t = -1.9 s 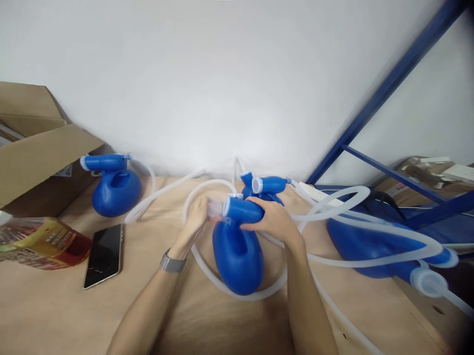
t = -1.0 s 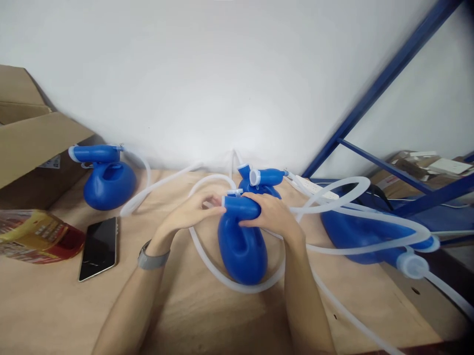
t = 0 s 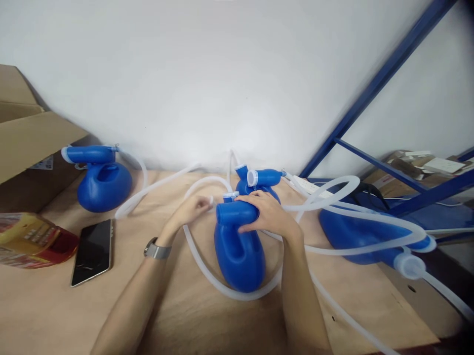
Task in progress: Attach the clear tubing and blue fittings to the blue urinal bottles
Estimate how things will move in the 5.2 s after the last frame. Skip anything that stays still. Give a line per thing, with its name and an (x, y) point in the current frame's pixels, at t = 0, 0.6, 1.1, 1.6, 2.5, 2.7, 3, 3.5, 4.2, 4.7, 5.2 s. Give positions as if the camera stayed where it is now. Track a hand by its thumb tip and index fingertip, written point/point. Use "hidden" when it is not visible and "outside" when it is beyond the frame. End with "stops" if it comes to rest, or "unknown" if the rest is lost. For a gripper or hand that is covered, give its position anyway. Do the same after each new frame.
blue urinal bottle: (240, 257) (253, 269) (259, 272) (262, 270) (262, 274) (262, 275) (262, 275) (250, 270) (242, 257) stops
blue funnel fitting with handle: (237, 213) (242, 232) (236, 258) (238, 266) (238, 265) (235, 261) (235, 274) (238, 225) (184, 181) (199, 189) (196, 191)
long clear tubing with connector: (247, 297) (254, 313) (249, 314) (249, 347) (233, 311) (233, 311) (233, 311) (233, 311) (233, 311) (231, 336) (231, 337)
white plastic ring: hidden hidden hidden hidden (221, 217) (216, 222) (211, 214) (187, 222) (194, 219) stops
left hand: (212, 205)/(209, 210) (225, 217)/(241, 206) (234, 218)/(241, 218) (217, 186)/(221, 198) (232, 217)/(227, 216) (227, 220)/(218, 227) (231, 221)/(213, 226) (197, 208)/(194, 211) (170, 164)/(166, 180) (183, 171)/(185, 188) unknown
right hand: (237, 229)/(235, 200) (250, 240)/(235, 220) (239, 259)/(230, 241) (240, 275)/(231, 243) (242, 279)/(229, 235) (240, 285)/(227, 234) (241, 289)/(225, 244) (237, 241)/(241, 205) (233, 197)/(233, 196) (236, 191)/(230, 187) (238, 191)/(230, 199)

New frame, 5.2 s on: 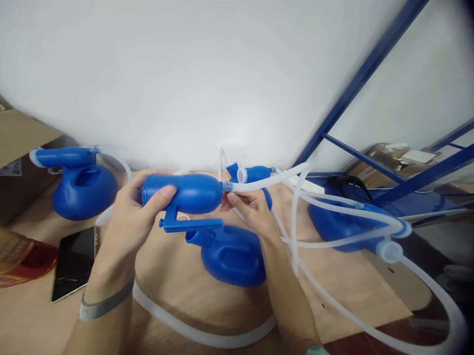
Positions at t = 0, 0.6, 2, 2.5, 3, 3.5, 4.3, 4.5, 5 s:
blue urinal bottle: (233, 256) (233, 256) (233, 256) (233, 256) (235, 249) (243, 245) stops
blue funnel fitting with handle: (179, 195) (174, 198) (156, 253) (160, 245) (149, 237) stops
long clear tubing with connector: (222, 342) (207, 330) (244, 320) outside stops
white plastic ring: (183, 218) (183, 218) (183, 218) (183, 218) (196, 222) (208, 226) (210, 229) (209, 227) (208, 224)
right hand: (226, 192)/(220, 199) (257, 171)/(244, 175) (342, 170)/(344, 178) (250, 215)/(244, 208) (223, 242)/(223, 224) (234, 236)/(233, 221) (234, 242)/(232, 224) (234, 241)/(233, 223) (236, 237)/(236, 222)

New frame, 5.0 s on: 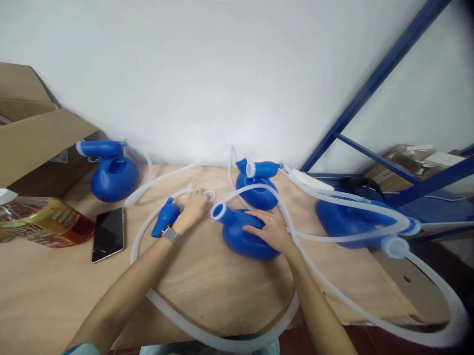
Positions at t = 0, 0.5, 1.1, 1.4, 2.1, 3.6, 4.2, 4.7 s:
blue urinal bottle: (250, 234) (250, 234) (253, 232) (253, 232) (253, 232) (253, 232) (250, 224) (250, 225)
blue funnel fitting with handle: (166, 217) (170, 222) (207, 234) (237, 198) (251, 173) (171, 216) stops
long clear tubing with connector: (237, 346) (237, 346) (237, 346) (237, 346) (237, 346) (237, 346) (272, 323) (278, 327)
white plastic ring: (210, 195) (174, 197) (205, 217) (175, 158) (220, 171) hidden hidden hidden
left hand: (209, 201)/(211, 198) (181, 202)/(180, 203) (197, 235)/(214, 228) (193, 171)/(203, 163) (215, 169)/(215, 160) (179, 195)/(176, 197) (196, 186)/(192, 180) (205, 204)/(205, 195)
right hand: (243, 224)/(244, 211) (243, 223)/(245, 210) (232, 248)/(228, 186) (251, 213)/(241, 183) (264, 192)/(259, 169) (239, 220)/(235, 205) (237, 216)/(232, 202) (238, 215)/(234, 202)

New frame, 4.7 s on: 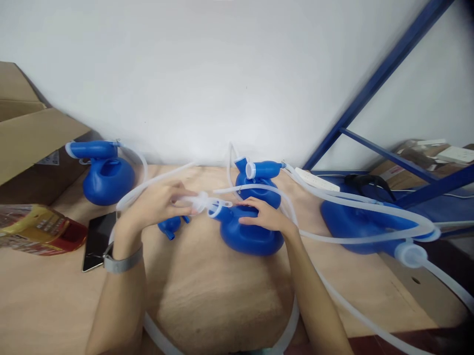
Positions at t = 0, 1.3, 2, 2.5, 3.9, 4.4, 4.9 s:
blue urinal bottle: (251, 230) (251, 231) (251, 230) (250, 230) (238, 225) stops
blue funnel fitting with handle: (170, 225) (170, 225) (170, 225) (170, 225) (159, 166) (165, 185) (171, 182)
long clear tubing with connector: (281, 345) outside outside outside hidden (147, 301) (138, 242)
translucent cap with tether: (192, 210) (192, 210) (192, 210) (192, 210) (192, 210) (192, 210) (203, 202)
white plastic ring: hidden hidden hidden hidden (203, 183) (185, 198) (200, 192)
left hand: (201, 209)/(202, 198) (227, 209)/(227, 197) (236, 202)/(232, 208) (231, 204)/(233, 205) (137, 149)/(148, 143) (165, 173)/(158, 165) (184, 181)/(183, 176)
right hand: (237, 219)/(234, 205) (240, 209)/(235, 204) (234, 212)/(231, 204) (233, 211)/(231, 203) (260, 186)/(254, 182) (235, 194)/(229, 191) unknown

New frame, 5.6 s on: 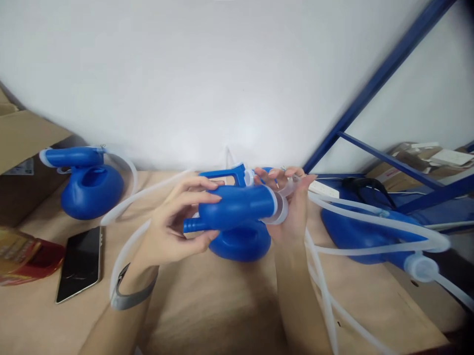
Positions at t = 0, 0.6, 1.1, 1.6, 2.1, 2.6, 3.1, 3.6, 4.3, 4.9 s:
blue funnel fitting with handle: (236, 207) (253, 232) (241, 219) (232, 224) (224, 218) (224, 218) (224, 219) (227, 218) (225, 224) (239, 240)
translucent cap with tether: (280, 209) (300, 214) (280, 215) (271, 219) (259, 196) (251, 178) (240, 175) hidden hidden (288, 250)
white plastic ring: (273, 203) (292, 221) (271, 215) (266, 219) hidden hidden hidden hidden hidden hidden
left hand: (220, 229)/(224, 205) (258, 259)/(266, 265) (239, 237)/(239, 192) (234, 240)/(240, 205) (230, 228)/(228, 196) (227, 226)/(229, 195) (228, 227)/(228, 195) (227, 224)/(229, 194) (227, 224)/(230, 197) (231, 242)/(239, 212)
right hand: (310, 176)/(260, 161) (273, 177)/(251, 166) (300, 165)/(246, 160) (267, 171)/(231, 171) (242, 190)/(242, 178) (250, 181)/(245, 184) (245, 189)/(241, 184) (243, 187)/(243, 186) (248, 192)/(241, 177) (254, 207)/(255, 201)

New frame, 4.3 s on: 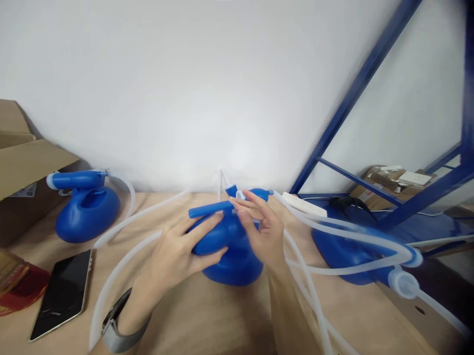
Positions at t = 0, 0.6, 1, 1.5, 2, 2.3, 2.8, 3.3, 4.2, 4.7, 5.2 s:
blue funnel fitting with handle: (216, 234) (227, 248) (212, 229) (165, 204) (177, 192) (185, 194) (179, 191) (173, 187) (177, 194) (178, 202) (180, 213)
long clear tubing with connector: (98, 308) (98, 308) (98, 308) (156, 233) (102, 304) (98, 314) (98, 313) (97, 316) (98, 309) (106, 280) (290, 267)
translucent cap with tether: hidden (259, 249) (236, 223) (184, 200) (182, 170) (191, 171) (169, 168) (155, 168) (151, 178) (143, 195) (142, 211)
left hand: (219, 240)/(222, 214) (223, 257)/(230, 228) (212, 236)/(212, 209) (174, 204)/(162, 196) (164, 186)/(172, 188) (172, 190)/(178, 190) (175, 189)/(176, 190) (176, 192)/(167, 188) (188, 213)/(159, 183) (181, 205)/(152, 176) unknown
right hand: (237, 210)/(231, 197) (241, 222)/(243, 218) (234, 205)/(229, 200) (236, 225)/(233, 216) (236, 215)/(227, 207) (238, 214)/(226, 204) (240, 213)/(234, 204) (244, 210)/(235, 199) (257, 230)/(251, 217) (249, 220)/(242, 211) (256, 235)/(248, 216)

